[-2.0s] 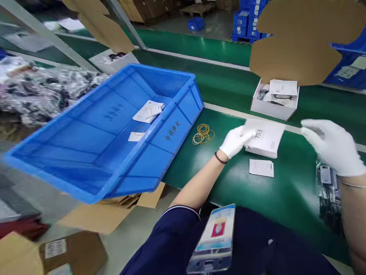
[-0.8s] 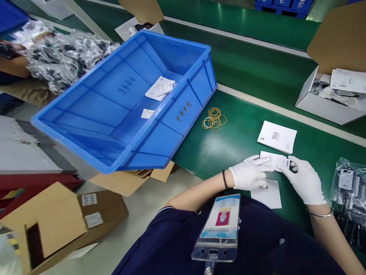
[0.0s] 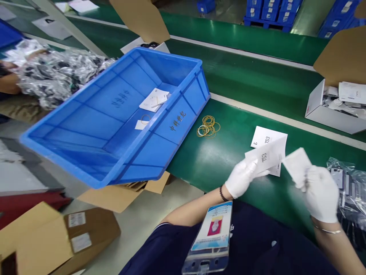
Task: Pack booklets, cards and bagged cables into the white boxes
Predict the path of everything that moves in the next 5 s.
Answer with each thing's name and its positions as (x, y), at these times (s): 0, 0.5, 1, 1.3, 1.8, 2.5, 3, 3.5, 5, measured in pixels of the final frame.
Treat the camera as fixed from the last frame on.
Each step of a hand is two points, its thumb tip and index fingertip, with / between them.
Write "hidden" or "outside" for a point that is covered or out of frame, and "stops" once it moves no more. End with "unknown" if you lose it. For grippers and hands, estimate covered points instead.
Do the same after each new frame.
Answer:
white TS3 booklet: (266, 156) (280, 160) (282, 163) (282, 164) (283, 166) (283, 168) (285, 170) (285, 174) (274, 130)
small white card: (297, 166) (267, 159) (269, 162) (269, 162) (269, 164) (270, 165) (272, 165) (273, 166) (258, 119)
bagged black cable: (337, 180) (337, 180) (331, 176) (327, 174) (325, 175) outside outside outside hidden
left hand: (260, 162)/(265, 150) (271, 164)/(273, 153) (273, 167)/(275, 157) (273, 169)/(275, 158) (274, 170)/(275, 157) (272, 172)/(276, 163) (273, 172)/(276, 160) (278, 176)/(281, 164) (262, 134)/(265, 129)
right hand: (307, 166)/(303, 175) (338, 172)/(348, 176) (327, 175)/(335, 178) (318, 172)/(338, 169) (324, 172)/(327, 181) (365, 177)/(365, 183) (353, 173)/(360, 181) (351, 170)/(338, 171) unknown

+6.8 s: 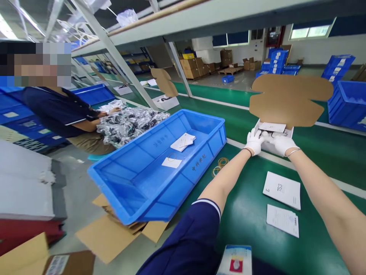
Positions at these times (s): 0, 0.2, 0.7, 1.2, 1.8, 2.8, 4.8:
bagged black cable: (268, 137) (281, 140) stops
white TS3 booklet: (282, 189) (282, 189) (291, 181) (254, 173) (303, 196) outside outside
small white card: (283, 220) (283, 220) (283, 220) (282, 219) (298, 208) (318, 243) hidden
left hand: (257, 148)/(265, 137) (255, 152)/(265, 135) (277, 178)/(277, 163) (247, 178)/(247, 173) (301, 221)/(302, 203) (320, 251)/(328, 250) outside
right hand: (268, 141)/(270, 137) (280, 164)/(281, 157) (308, 177)/(310, 180) (287, 231)/(286, 221) (302, 221)/(295, 213) outside outside

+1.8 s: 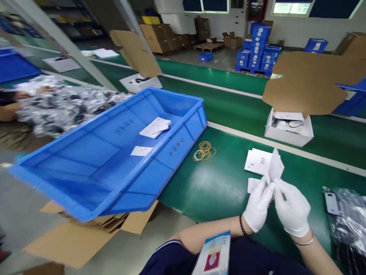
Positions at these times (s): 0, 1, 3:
white TS3 booklet: (275, 167) (303, 219) (310, 244)
small white card: (271, 176) (285, 199) hidden
bagged black cable: (332, 204) (332, 204) outside
left hand: (273, 185)/(275, 172) (287, 206)/(292, 203) (292, 221)/(298, 226)
right hand: (274, 187)/(269, 181) (347, 203)/(351, 212) (364, 207)/outside

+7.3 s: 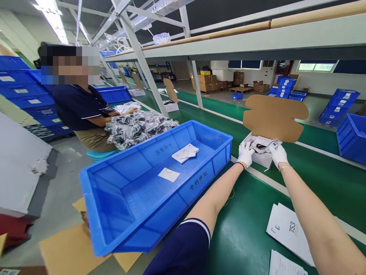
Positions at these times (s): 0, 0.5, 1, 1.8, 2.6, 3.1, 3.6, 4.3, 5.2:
white TS3 booklet: (272, 145) (275, 148) (345, 188) (345, 188) (345, 188) (345, 188) (345, 188) (345, 188) hidden
bagged black cable: (261, 147) (266, 153) (303, 173) (303, 173) (303, 173) (303, 173) (303, 173) (303, 173) hidden
white TS3 booklet: (292, 231) (292, 231) (292, 231) (260, 207) outside outside outside outside outside
small white card: (286, 266) (286, 266) (286, 266) (286, 266) outside outside outside outside outside
left hand: (250, 161)/(254, 154) (261, 165)/(265, 160) unknown
right hand: (269, 144)/(271, 143) (262, 154)/(265, 153) (289, 181)/(288, 178) (306, 272)/(305, 254) outside outside outside outside outside/(288, 251)

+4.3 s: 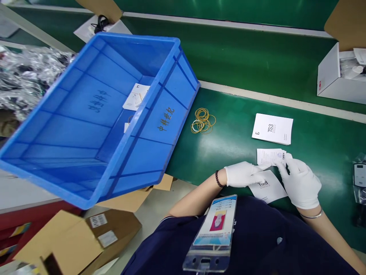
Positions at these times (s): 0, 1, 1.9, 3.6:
white TS3 booklet: (267, 187) (260, 184) (286, 195) (265, 158)
small white card: (272, 158) (267, 158) (281, 162) (300, 157)
left hand: (266, 182)/(269, 181) (249, 182)/(257, 181) (265, 194)/(271, 198) (257, 164)/(264, 161)
right hand: (283, 165)/(288, 155) (265, 168)/(266, 145) (281, 159)/(285, 156) (305, 143)/(303, 142)

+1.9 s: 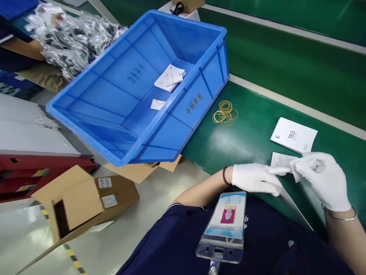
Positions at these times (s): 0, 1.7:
white TS3 booklet: (293, 203) (282, 163)
small white card: (301, 168) (320, 167)
left hand: (277, 195)/(281, 201) (277, 164)/(281, 164)
right hand: (299, 165)/(303, 164) (329, 155)/(325, 154)

